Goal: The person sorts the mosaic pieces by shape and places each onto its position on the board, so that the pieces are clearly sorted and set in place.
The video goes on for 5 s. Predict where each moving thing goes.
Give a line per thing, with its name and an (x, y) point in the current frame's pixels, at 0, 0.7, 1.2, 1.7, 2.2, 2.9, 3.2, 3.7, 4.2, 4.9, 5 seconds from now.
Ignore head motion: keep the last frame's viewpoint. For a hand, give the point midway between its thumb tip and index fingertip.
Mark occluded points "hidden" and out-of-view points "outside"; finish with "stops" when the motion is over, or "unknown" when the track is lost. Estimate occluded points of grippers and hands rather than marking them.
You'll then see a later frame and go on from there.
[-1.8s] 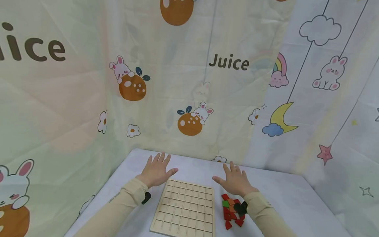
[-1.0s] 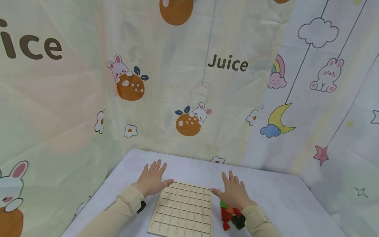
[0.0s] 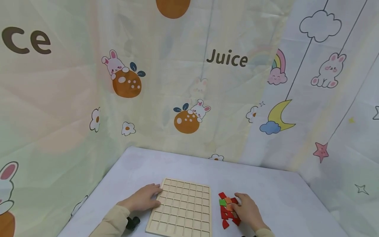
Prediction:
red square tile: (234, 200) (234, 200) (233, 200) (233, 199) (232, 197) (211, 205) (208, 208) stops
left hand: (163, 199) (163, 203) (161, 208) stops
right hand: (235, 202) (237, 202) (237, 202) (236, 202) (234, 200) (212, 207) (209, 210) (207, 211) (206, 212) (217, 207) (219, 207)

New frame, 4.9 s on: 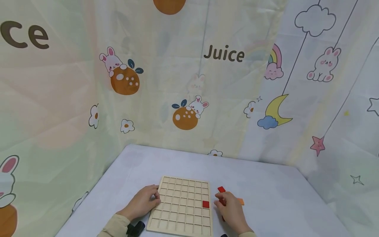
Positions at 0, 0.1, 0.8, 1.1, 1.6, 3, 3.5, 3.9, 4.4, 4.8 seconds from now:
red square tile: (233, 202) (233, 202) (233, 202) (233, 202) (232, 202) (224, 200) (219, 201) (216, 201) (211, 201) (208, 203)
right hand: (216, 201) (219, 201) (230, 203) (235, 203) (234, 203) (226, 202) (220, 203) (217, 202) (211, 203) (208, 205)

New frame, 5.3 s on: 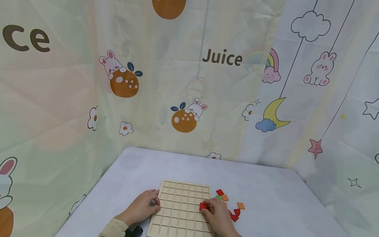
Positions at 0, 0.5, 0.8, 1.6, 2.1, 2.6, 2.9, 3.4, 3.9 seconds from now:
right hand: (203, 209) (200, 210) (199, 210) (199, 209) (202, 206) (214, 202) (219, 201) (225, 203) (225, 205)

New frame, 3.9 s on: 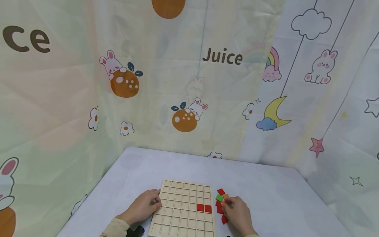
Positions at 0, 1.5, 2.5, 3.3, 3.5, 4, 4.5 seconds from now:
orange square tile: (224, 203) (224, 201) (219, 201) (211, 201) (210, 202) (207, 203) (203, 203)
right hand: (226, 205) (225, 202) (219, 202) (212, 203) (210, 204) (206, 205) (202, 205)

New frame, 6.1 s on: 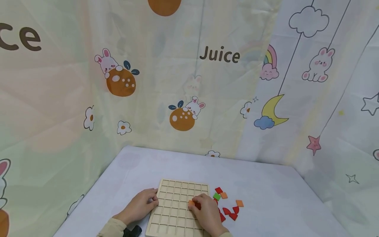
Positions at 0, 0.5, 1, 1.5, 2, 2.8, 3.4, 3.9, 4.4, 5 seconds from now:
right hand: (191, 205) (190, 206) (190, 207) (191, 207) (196, 202) (238, 200) (245, 204) (244, 206) stops

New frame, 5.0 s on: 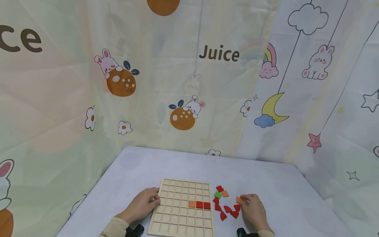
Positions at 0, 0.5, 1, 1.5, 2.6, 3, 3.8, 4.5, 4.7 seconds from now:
orange square tile: (239, 200) (239, 199) (237, 197) (230, 196) (219, 198) (215, 199) (209, 200) (202, 200) (200, 200)
right hand: (243, 203) (243, 202) (241, 199) (233, 198) (220, 199) (217, 201) (209, 202) (203, 202) (201, 202)

